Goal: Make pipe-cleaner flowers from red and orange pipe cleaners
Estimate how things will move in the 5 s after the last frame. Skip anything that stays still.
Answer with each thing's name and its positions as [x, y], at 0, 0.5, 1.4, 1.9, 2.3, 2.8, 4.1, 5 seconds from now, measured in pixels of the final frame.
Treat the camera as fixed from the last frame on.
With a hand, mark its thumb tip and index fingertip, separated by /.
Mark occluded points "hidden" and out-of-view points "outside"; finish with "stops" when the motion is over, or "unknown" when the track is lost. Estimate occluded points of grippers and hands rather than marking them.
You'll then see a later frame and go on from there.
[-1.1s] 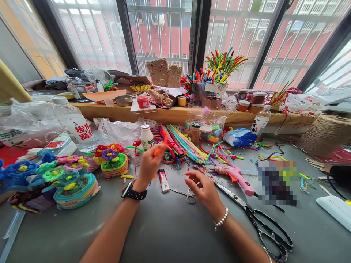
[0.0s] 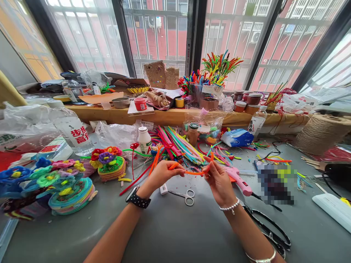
orange pipe cleaner: [173, 167] [175, 166] [172, 162] [170, 162] [175, 169] [180, 173] [180, 170] [186, 175]
orange pipe cleaner: [199, 173] [192, 180] [190, 173] [187, 170] [188, 173] [194, 171] [198, 173] [199, 175]
left hand: [186, 171]/[186, 175] [187, 171]/[188, 168] [185, 166]/[184, 169] [181, 162]/[183, 170] [185, 173]/[185, 173] [189, 174]/[188, 180] [194, 174]/[195, 171] [200, 182]/[200, 188]
right hand: [210, 163]/[207, 162] [196, 172]/[194, 174] [189, 182]/[188, 167] [195, 176]/[190, 172] [194, 177]/[189, 173] [203, 167]/[200, 164] [208, 166]/[206, 164] [203, 168]/[199, 169]

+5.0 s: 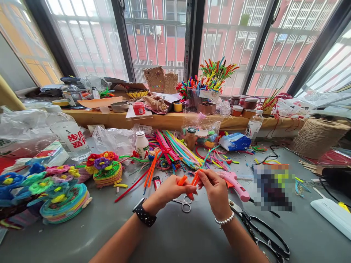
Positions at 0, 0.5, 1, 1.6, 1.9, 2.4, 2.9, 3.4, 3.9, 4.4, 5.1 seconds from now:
orange pipe cleaner: [182, 180] [173, 173] [173, 173] [154, 162] [153, 162] [152, 158] [174, 179] [169, 174] [175, 176] stops
orange pipe cleaner: [195, 180] [193, 174] [191, 176] [186, 182] [185, 184] [182, 187] [180, 186] stops
orange pipe cleaner: [153, 167] [153, 167] [153, 167] [156, 155] [156, 155] [159, 150] [195, 178] [193, 183] [191, 187] stops
left hand: [196, 187]/[197, 194] [187, 176]/[186, 183] [185, 178]/[183, 184] [157, 164]/[152, 163] [151, 166]/[150, 166] [160, 156]/[162, 160] [187, 185]/[184, 195] [182, 182]/[179, 189] [184, 180]/[185, 181] [186, 180]/[189, 172] [185, 180]/[186, 181]
right hand: [200, 173]/[196, 175] [203, 171]/[201, 171] [194, 180]/[192, 170] [193, 183]/[188, 181] [192, 184]/[187, 182] [188, 187]/[183, 186] [198, 173]/[191, 176] [205, 170]/[203, 175] [191, 178]/[190, 182] [191, 179]/[190, 182] [189, 183]/[187, 185]

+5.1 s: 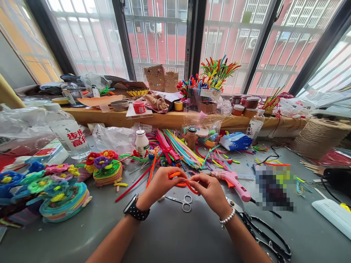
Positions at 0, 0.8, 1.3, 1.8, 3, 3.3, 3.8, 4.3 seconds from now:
orange pipe cleaner: [174, 175] [166, 168] [167, 168] [168, 169] [181, 172] stops
orange pipe cleaner: [192, 187] [189, 177] [188, 177] [188, 178] [192, 179] [195, 170] [187, 168] [184, 170]
left hand: [186, 180]/[187, 181] [182, 170]/[180, 173] [183, 172]/[181, 175] [184, 172]/[181, 175] [191, 175]/[192, 184] [184, 167]/[186, 173] [184, 168]/[186, 173] [182, 165]/[182, 170]
right hand: [189, 182]/[188, 184] [191, 183]/[189, 172] [191, 181]/[189, 179] [192, 180]/[188, 181] [201, 171]/[200, 178] [207, 169]/[205, 168] [197, 185]/[190, 174] [192, 185]/[184, 173]

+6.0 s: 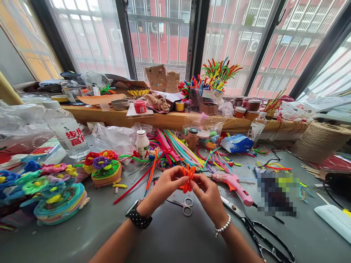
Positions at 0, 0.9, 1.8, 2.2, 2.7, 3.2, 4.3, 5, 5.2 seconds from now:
orange pipe cleaner: [188, 178] [190, 179] [184, 173] [184, 174] [185, 180] [188, 179] [194, 171] [191, 175] [190, 176]
orange pipe cleaner: [190, 178] [190, 179] [185, 174] [185, 175] [187, 180] [190, 179] [194, 171] [191, 175] [190, 176]
left hand: [190, 177]/[190, 179] [192, 181]/[193, 180] [186, 172]/[186, 173] [184, 170]/[185, 173] [187, 179]/[190, 176] [186, 179]/[190, 180] [189, 179]/[191, 177] [195, 179]/[195, 182] [195, 180]/[196, 184]
right hand: [190, 182]/[187, 181] [192, 181]/[187, 179] [186, 189]/[187, 187] [192, 186]/[190, 185] [196, 181]/[192, 181] [196, 180]/[192, 179] [196, 175]/[193, 171] [193, 176]/[192, 175] [192, 179]/[190, 179]

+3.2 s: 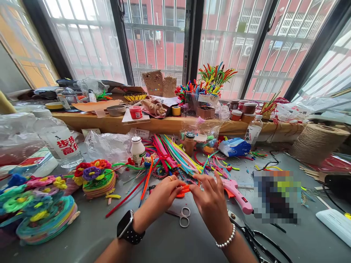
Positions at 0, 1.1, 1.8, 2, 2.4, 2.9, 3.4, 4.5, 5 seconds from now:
orange pipe cleaner: [185, 188] [190, 179] [188, 183] [187, 185] [189, 189] [169, 170] [166, 169] [180, 187] [184, 192]
orange pipe cleaner: [186, 188] [190, 179] [188, 183] [187, 185] [189, 189] [169, 170] [166, 169] [181, 188] [184, 192]
left hand: [182, 187]/[187, 188] [185, 187]/[187, 185] [191, 188]/[192, 191] [191, 190]/[193, 193] [193, 194]/[195, 195] [174, 173]/[176, 174] [172, 171]/[172, 171] [188, 193]/[185, 195] [190, 196]/[192, 194]
right hand: [193, 188]/[189, 187] [192, 184]/[189, 180] [190, 185]/[188, 183] [188, 188]/[186, 188] [193, 185]/[192, 180] [184, 189]/[183, 188] [185, 196]/[181, 196] [192, 187]/[188, 187] [192, 188]/[186, 183]

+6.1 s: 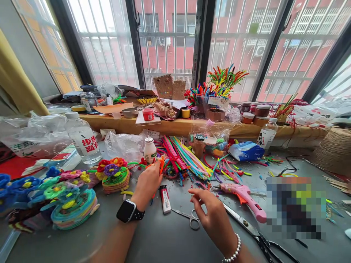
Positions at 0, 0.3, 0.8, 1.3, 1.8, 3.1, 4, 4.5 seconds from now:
orange pipe cleaner: [161, 166] [162, 166] [161, 163] [184, 174] [189, 180] [192, 190] [190, 205] [198, 194]
orange pipe cleaner: [161, 167] [162, 167] [161, 164] [184, 176] [189, 183] [191, 192] [190, 207] [198, 195]
orange pipe cleaner: [161, 166] [162, 166] [161, 163] [184, 174] [189, 180] [192, 190] [190, 205] [198, 194]
orange pipe cleaner: [163, 160] [163, 160] [163, 159] [198, 174] [217, 190] [200, 191] [197, 193] [200, 187]
left hand: [160, 173]/[161, 166] [161, 173]/[161, 165] [160, 172]/[161, 164] [191, 183]/[189, 174] [195, 181]/[196, 188] [198, 191]/[199, 198] [200, 196]/[200, 209] [203, 204]/[204, 211]
right hand: [195, 200]/[188, 192] [195, 203]/[187, 195] [193, 203]/[186, 195] [199, 194]/[193, 184] [217, 186]/[209, 183] [204, 193]/[200, 195] [202, 196]/[198, 185] [208, 193]/[200, 184]

